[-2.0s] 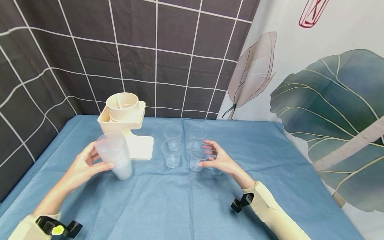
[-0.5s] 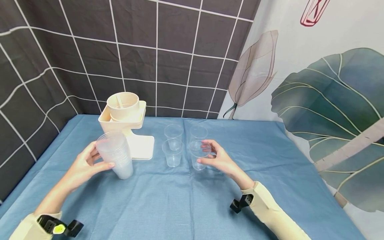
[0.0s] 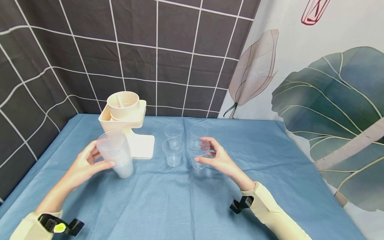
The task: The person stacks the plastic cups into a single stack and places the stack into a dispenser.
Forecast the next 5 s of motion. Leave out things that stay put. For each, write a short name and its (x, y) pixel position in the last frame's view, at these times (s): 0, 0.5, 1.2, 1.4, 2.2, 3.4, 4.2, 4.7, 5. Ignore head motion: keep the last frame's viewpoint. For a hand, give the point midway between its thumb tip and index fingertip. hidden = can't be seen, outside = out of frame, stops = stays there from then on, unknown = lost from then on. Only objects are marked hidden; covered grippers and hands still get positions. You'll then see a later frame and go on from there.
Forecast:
clear plastic cup: (198, 153) (196, 149) (187, 145) (183, 144) (168, 137) (146, 129) (129, 125) (116, 126) (113, 128)
right hand: (200, 148) (197, 144) (187, 140) (183, 139) (169, 133) (147, 124) (133, 122) (121, 125) (117, 127)

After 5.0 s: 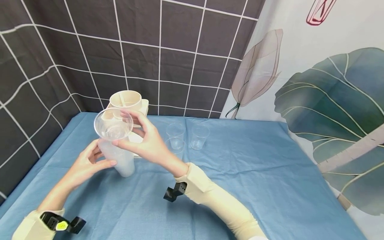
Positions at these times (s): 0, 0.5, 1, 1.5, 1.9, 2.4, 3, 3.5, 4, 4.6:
clear plastic cup: (115, 127) (114, 128) (112, 132) (112, 134) (112, 138) (113, 143) (115, 146) stops
right hand: (119, 126) (120, 125) (117, 126) (116, 127) (116, 130) (117, 133) (118, 136) (118, 137) stops

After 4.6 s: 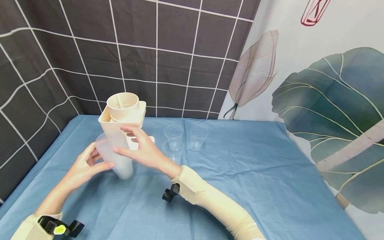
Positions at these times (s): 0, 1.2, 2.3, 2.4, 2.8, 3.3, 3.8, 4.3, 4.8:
right hand: (119, 138) (144, 141) (178, 128) (181, 127) (192, 128) (200, 129) (203, 132) stops

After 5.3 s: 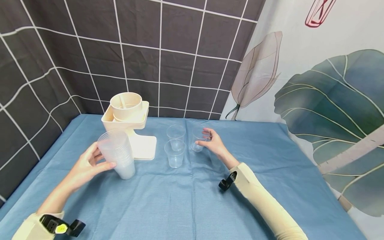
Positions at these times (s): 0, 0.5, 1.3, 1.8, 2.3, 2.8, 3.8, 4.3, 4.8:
clear plastic cup: (200, 139) (199, 139) (199, 136) (197, 133) (196, 131) (193, 130) (178, 133) (172, 133) (163, 131)
right hand: (203, 135) (202, 134) (200, 132) (200, 130) (197, 128) (194, 127) (179, 129) (172, 129) (164, 128)

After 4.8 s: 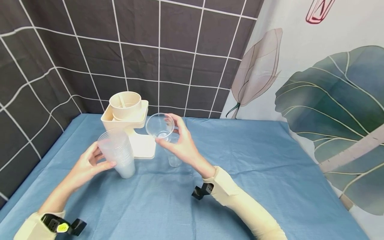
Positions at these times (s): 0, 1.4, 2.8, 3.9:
clear plastic cup: (161, 130) (137, 124) (112, 127) (111, 131)
right hand: (163, 127) (140, 123) (116, 126) (116, 126)

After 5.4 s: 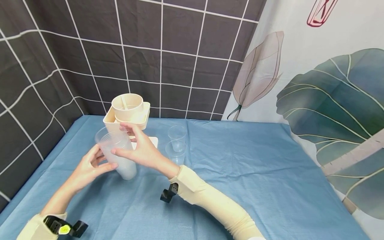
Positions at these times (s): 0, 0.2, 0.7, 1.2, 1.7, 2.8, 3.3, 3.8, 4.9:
right hand: (118, 137) (119, 137) (119, 137) (120, 136) (120, 136) (149, 137) (163, 139) (177, 139) (182, 149)

